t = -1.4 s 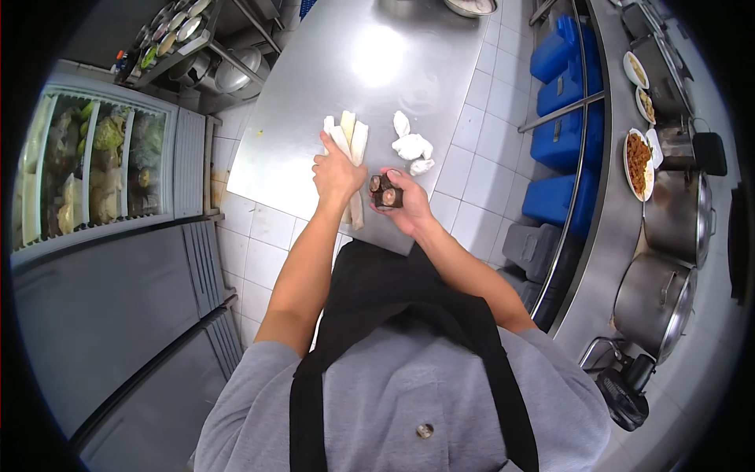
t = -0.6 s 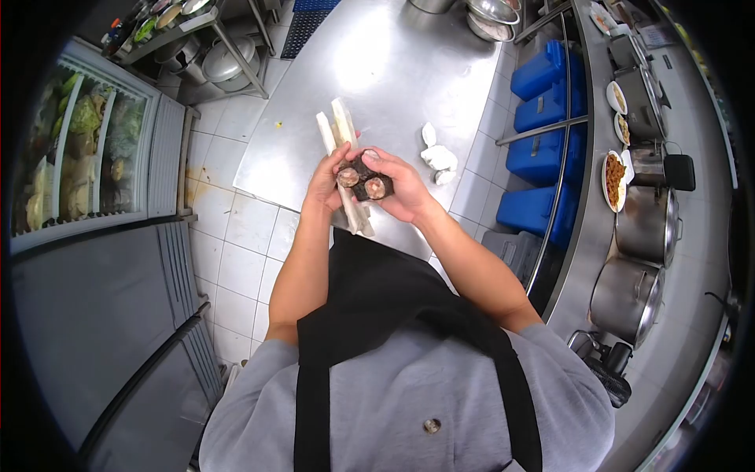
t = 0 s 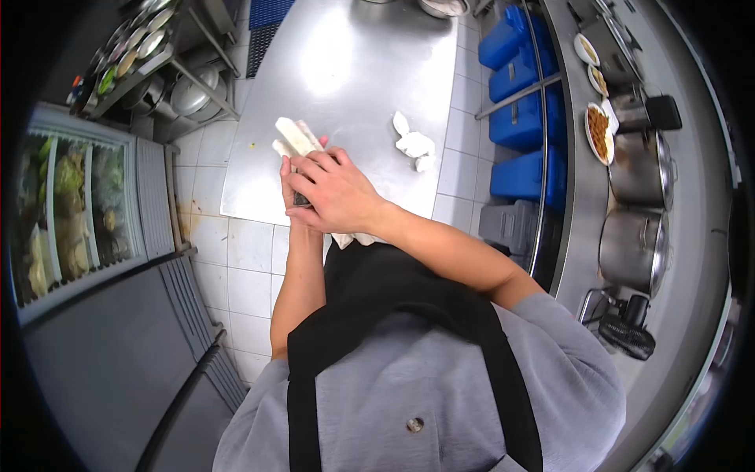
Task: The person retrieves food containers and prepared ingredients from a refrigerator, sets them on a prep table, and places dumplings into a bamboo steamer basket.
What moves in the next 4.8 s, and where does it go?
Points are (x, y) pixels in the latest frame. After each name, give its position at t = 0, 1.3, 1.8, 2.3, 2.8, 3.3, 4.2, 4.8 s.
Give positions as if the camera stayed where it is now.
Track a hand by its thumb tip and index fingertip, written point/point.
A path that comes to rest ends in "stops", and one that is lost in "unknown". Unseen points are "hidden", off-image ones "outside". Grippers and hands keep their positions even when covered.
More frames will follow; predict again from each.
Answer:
bunch of long white spring rolls: (309, 159) (315, 199) (361, 225) (367, 238) (360, 233) (358, 239) (350, 257) (490, 90)
bunch of seaweed-wrapped dumplings: (303, 195) (310, 179) (343, 211) (352, 224) (344, 217) (342, 225) (339, 242) (485, 75)
crumpled white paper wrappers: (414, 143) (414, 143) (391, 127) (406, 126) (437, 107) (424, 142) (398, 109) (521, 70)
left hand: (284, 156)/(318, 139) (276, 178)/(305, 152) (315, 223)/(326, 185) (325, 240)/(332, 200) (316, 232)/(324, 194) (315, 241)/(321, 201) (314, 258)/(313, 222) (466, 60)/(478, 54)
right hand: (298, 211)/(295, 178) (392, 158)/(414, 114) (395, 140)/(402, 132) (408, 128)/(412, 122) (423, 101)/(426, 95) (426, 153)/(426, 133) (407, 119)/(400, 106) (522, 63)/(519, 59)

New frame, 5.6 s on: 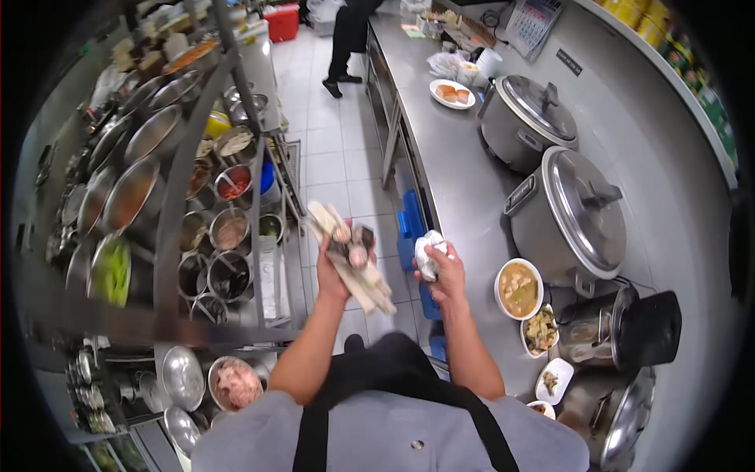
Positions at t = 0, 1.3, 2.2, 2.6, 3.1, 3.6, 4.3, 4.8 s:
bunch of long white spring rolls: (352, 262) (304, 37) (281, 4) (273, 2) outside (253, 3) (238, 13) (236, 15)
bunch of seaweed-wrapped dumplings: (352, 244) (302, 33) (280, 2) outside outside outside (242, 6) (242, 6)
crumpled white paper wrappers: (429, 254) (331, 24) outside outside outside outside outside outside
left hand: (322, 235)/(348, 221) (293, 26)/(301, 26) outside outside outside outside (236, 6)/(235, 9) (236, 8)/(235, 10)
right hand: (426, 249)/(430, 239) (330, 20)/(331, 23) outside outside outside outside outside outside

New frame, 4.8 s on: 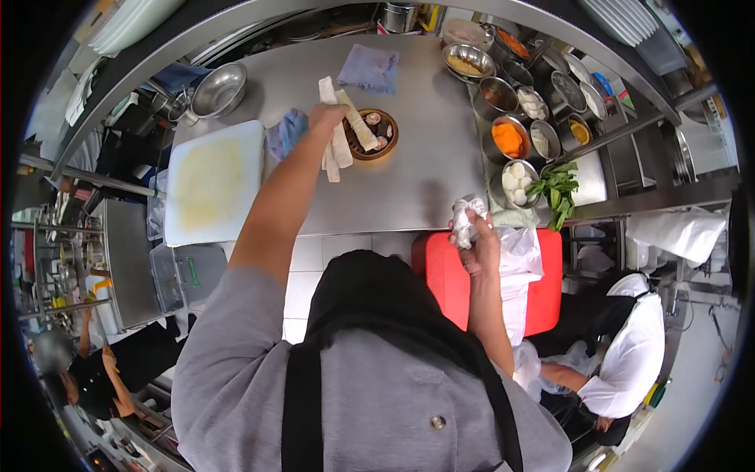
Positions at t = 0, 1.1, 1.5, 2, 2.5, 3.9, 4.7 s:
bunch of long white spring rolls: (339, 130) (285, 96) (279, 74) stops
bunch of seaweed-wrapped dumplings: (374, 131) (374, 131) (374, 131) (373, 135) (377, 135) (317, 48) (318, 47)
crumpled white paper wrappers: (467, 221) (430, 228) (387, 244) (363, 306) (369, 321) (366, 299) (264, 278)
bamboo steamer basket: (372, 135) (372, 135) (372, 135) (372, 135) (372, 135) (317, 53) (322, 53)
left hand: (348, 108)/(337, 112) (305, 63)/(300, 61) (307, 87)/(298, 77) (368, 136)/(370, 122) (382, 128)/(382, 118) (325, 61)/(327, 57) (214, 283)/(218, 280)
right hand: (470, 212)/(471, 204) (433, 222)/(441, 214) (389, 241)/(401, 231) (363, 304)/(378, 292) (371, 320)/(387, 312) (369, 296)/(385, 292) (259, 272)/(267, 262)

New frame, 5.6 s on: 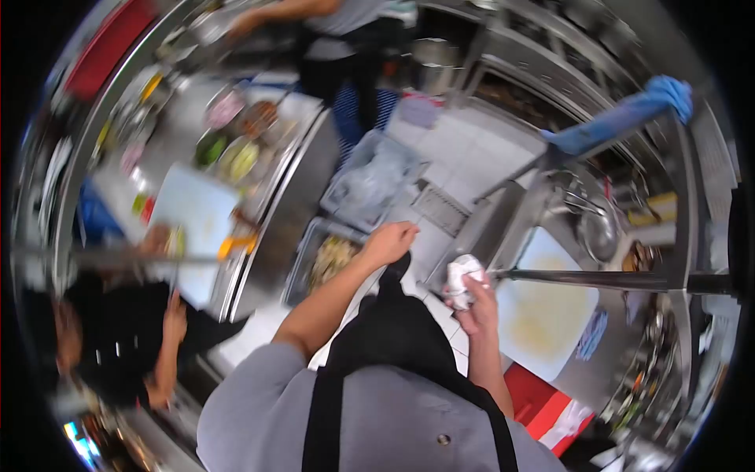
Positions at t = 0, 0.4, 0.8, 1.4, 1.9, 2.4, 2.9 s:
crumpled white paper wrappers: (465, 280) (505, 193) (547, 123) (594, 113) (624, 163) (660, 212) (683, 277)
left hand: (414, 231)/(412, 234) (421, 182)/(416, 184) (427, 133)/(419, 131) (541, 105)/(539, 106) (515, 77)/(510, 75) (633, 174)/(631, 173) (652, 233)/(650, 235)
right hand: (465, 277)/(464, 262) (508, 186)/(510, 181) (549, 116)/(555, 121) (597, 108)/(599, 116) (629, 162)/(627, 170) (663, 211)/(661, 219) (686, 277)/(682, 281)

